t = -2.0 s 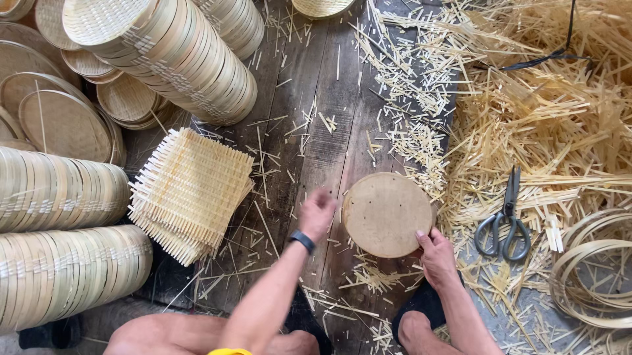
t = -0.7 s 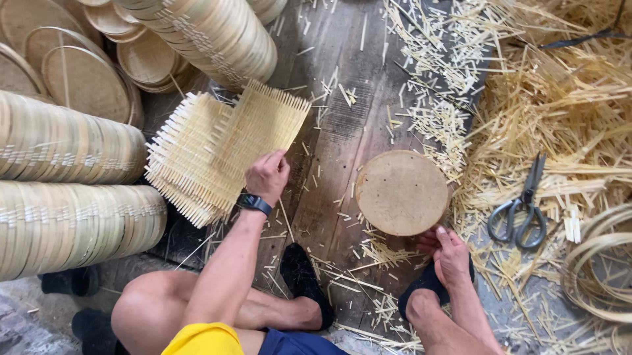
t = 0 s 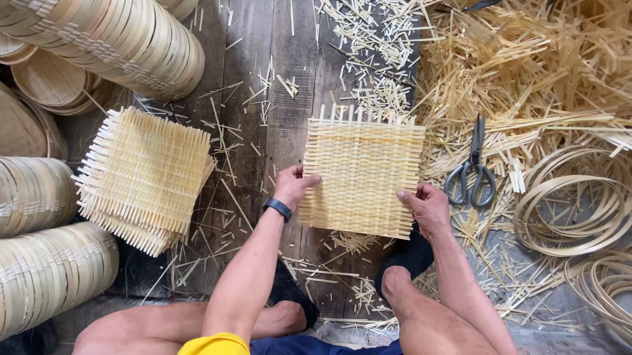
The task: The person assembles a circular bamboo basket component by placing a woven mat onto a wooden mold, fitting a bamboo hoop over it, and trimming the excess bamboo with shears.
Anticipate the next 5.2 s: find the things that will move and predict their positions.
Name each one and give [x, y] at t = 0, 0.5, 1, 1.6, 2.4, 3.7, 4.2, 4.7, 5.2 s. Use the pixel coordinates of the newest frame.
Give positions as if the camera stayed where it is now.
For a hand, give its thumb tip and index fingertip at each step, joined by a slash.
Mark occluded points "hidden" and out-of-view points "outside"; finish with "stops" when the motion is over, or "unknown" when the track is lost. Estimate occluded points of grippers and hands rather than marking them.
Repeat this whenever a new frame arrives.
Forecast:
woven bamboo mat: [361, 176] [365, 169] [380, 159] [384, 160] [383, 152] stops
thin bamboo hoop: hidden hidden hidden [616, 212] outside outside [522, 313] [457, 277] [419, 157]
left hand: [320, 178]/[307, 168] [336, 185]/[322, 149] [362, 218]/[384, 175] [366, 215]/[388, 171] [368, 207]/[387, 161] [568, 186]/[560, 176] [479, 182]/[479, 188] [402, 129]/[398, 184] [341, 114]/[351, 132]
right hand: [399, 193]/[404, 189] [402, 189]/[406, 189] [534, 208]/[550, 208] [543, 227]/[544, 221] [614, 234]/[608, 231] outside [526, 208]/[543, 204] [432, 190]/[432, 187] [544, 150]/[498, 158]

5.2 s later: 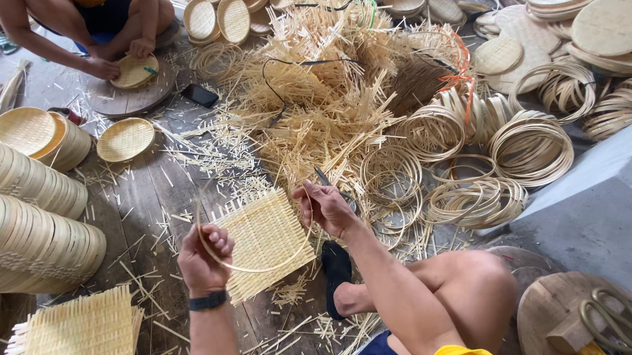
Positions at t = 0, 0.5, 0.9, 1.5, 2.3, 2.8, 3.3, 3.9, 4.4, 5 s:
woven bamboo mat: [262, 244] [262, 244] [262, 244] [262, 244] [262, 244] [262, 244] [262, 244] [262, 244] [250, 236] [252, 231]
thin bamboo hoop: [255, 222] [273, 254] [265, 249] [258, 239] [258, 250] [261, 254] [264, 254] [264, 256] [261, 245] [262, 244]
left hand: [193, 225]/[207, 232] [214, 234]/[214, 254] [203, 237]/[210, 252] [200, 251]/[217, 260] [223, 269]/[216, 262] [227, 273]/[221, 270] [230, 273]/[223, 272] [230, 273]/[224, 272] [243, 222]/[243, 217] [241, 219]/[241, 219]
right hand: [306, 183]/[295, 199] [291, 201]/[306, 219] [298, 198]/[304, 218] [297, 204]/[289, 209] [290, 234]/[291, 227] [290, 236]/[293, 231] [294, 236]/[297, 230] [295, 235]/[297, 230] [251, 293]/[241, 263] [255, 284]/[242, 266]

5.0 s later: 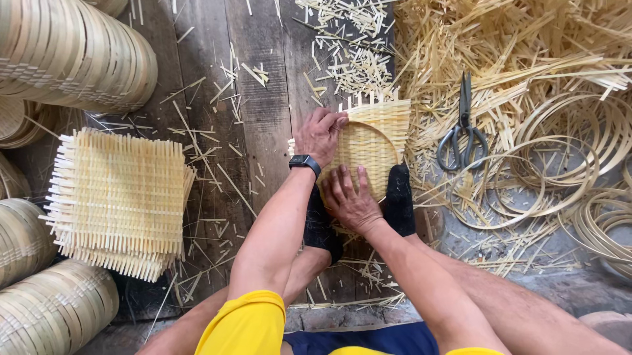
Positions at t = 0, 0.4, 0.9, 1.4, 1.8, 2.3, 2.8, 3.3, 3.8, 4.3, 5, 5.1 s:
round wooden mold: hidden hidden hidden hidden hidden hidden hidden [356, 178] [357, 174] [368, 172] stops
woven bamboo mat: [357, 153] [351, 160] [352, 164] [347, 168] [337, 180] [343, 174] [348, 166] [355, 179] [354, 174] [370, 172] stops
thin bamboo hoop: [357, 163] [351, 167] [352, 166] [347, 169] [337, 181] [344, 175] [348, 167] [354, 180] [355, 175] [368, 173] stops
dark metal shears: [463, 125] [463, 125] [463, 125] [463, 125] [463, 125] [463, 125] [463, 125] [463, 125] [462, 134] [457, 179] [412, 154] [416, 158]
left hand: [344, 120]/[343, 117] [342, 122]/[342, 119] [343, 113]/[339, 123] [340, 116]/[333, 121] [298, 155]/[292, 153] [303, 148]/[304, 156] [353, 144]/[342, 116] [343, 220]/[352, 202] [374, 177]/[326, 152] [381, 187]/[367, 139] [389, 200]/[373, 151] [385, 201]/[373, 151]
right hand: [332, 200]/[325, 179] [347, 150]/[349, 137] [362, 119]/[363, 123] [363, 113]/[368, 133] [306, 141]/[317, 137] [302, 135]/[319, 130] [483, 146]/[492, 136] [448, 200]/[449, 185] [458, 171]/[477, 153] [445, 189]/[460, 188] [424, 169]/[442, 161] [430, 166]/[443, 161]

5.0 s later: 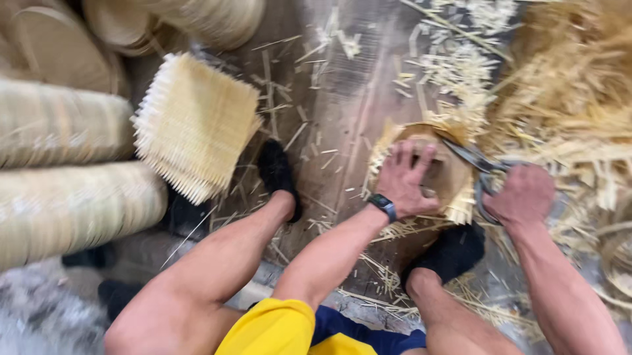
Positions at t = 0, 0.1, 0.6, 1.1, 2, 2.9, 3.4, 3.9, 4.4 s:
round wooden mold: [427, 173] [423, 171] [424, 176] [419, 168] stops
woven bamboo mat: [425, 174] [422, 172] [420, 179] [417, 167] [417, 173] [415, 171] [412, 165] [419, 170] [416, 172]
thin bamboo hoop: [425, 174] [422, 172] [421, 177] [418, 167] [418, 173] [416, 171] [413, 168] [418, 172] [416, 172]
dark metal shears: [484, 166] [486, 172] [500, 175] [479, 170] [472, 160] [468, 164] [480, 167] [477, 163] [472, 173]
left hand: [433, 202]/[434, 145] [428, 201]/[434, 145] [411, 207]/[447, 162] [445, 181]/[415, 149] [419, 200]/[437, 178] [426, 199]/[434, 141] [440, 190]/[417, 132] [432, 201]/[442, 150] [426, 208]/[446, 163]
right hand: [490, 186]/[517, 185] [499, 185]/[517, 185] [510, 189]/[536, 184] [498, 183]/[520, 180] [509, 170]/[513, 170] [502, 172]/[512, 177] [510, 180]/[515, 181] [501, 174]/[515, 177] [473, 194]/[508, 184]

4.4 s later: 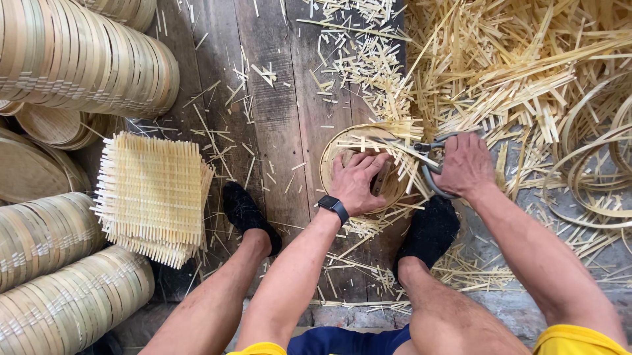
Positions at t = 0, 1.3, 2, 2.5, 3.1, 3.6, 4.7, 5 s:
round wooden mold: [365, 169] [362, 161] [369, 165] [369, 165] [384, 174] [373, 181] [373, 170] [374, 167]
woven bamboo mat: [365, 169] [362, 161] [370, 164] [370, 164] [383, 174] [372, 181] [373, 170] [374, 167]
thin bamboo hoop: [365, 169] [362, 161] [370, 164] [370, 164] [383, 174] [372, 181] [373, 170] [374, 167]
dark metal shears: [423, 150] [490, 117] [503, 91] [482, 119] [489, 119] stops
left hand: [384, 200]/[386, 153] [385, 166]/[356, 135] [385, 84]/[373, 67] [372, 113]/[368, 111] [396, 129]/[387, 125] [339, 162]/[333, 156] [355, 204]/[361, 204] [369, 205]/[373, 203]
right hand: [429, 169]/[457, 149] [470, 140]/[497, 154] [511, 103]/[530, 108] [465, 157]/[487, 146] [420, 164]/[425, 163] [413, 187]/[416, 188] [403, 199]/[397, 201] [400, 195]/[396, 200]

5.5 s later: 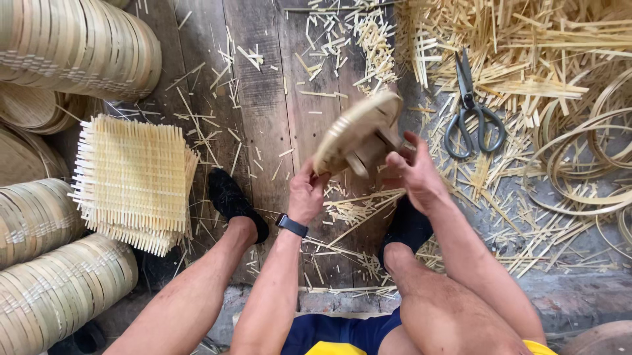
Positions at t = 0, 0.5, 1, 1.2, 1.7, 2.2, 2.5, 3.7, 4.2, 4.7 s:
round wooden mold: [362, 138] [370, 141] [374, 159] [411, 167] [413, 171] [386, 162] [323, 141] [326, 136] stops
woven bamboo mat: [355, 130] [363, 128] [334, 144] [280, 124] [228, 56] [174, 37] stops
thin bamboo hoop: [357, 131] [363, 128] [334, 144] [280, 124] [228, 56] [174, 37] stops
woven bamboo mat: [132, 175] [132, 175] [132, 175] [132, 175] [132, 175] [132, 175] [132, 175] [123, 181] [91, 178] [27, 124]
woven bamboo mat: hidden hidden hidden hidden hidden hidden hidden hidden [122, 182] [201, 175]
left hand: [330, 176]/[326, 158] [349, 131]/[347, 124] [298, 128]/[303, 127] [236, 136]/[249, 132] [232, 103]/[237, 101] [259, 107]/[272, 117] [296, 142]/[291, 132] [182, 208]/[131, 190] [101, 209]/[89, 186] outside
right hand: [388, 159]/[405, 137] [359, 158]/[362, 149] [381, 177]/[382, 159] [424, 189]/[410, 177] [429, 190]/[424, 174] [401, 182]/[399, 159] [369, 148]/[350, 139] [384, 171]/[376, 168] [387, 168]/[380, 165] [396, 165]/[389, 162]

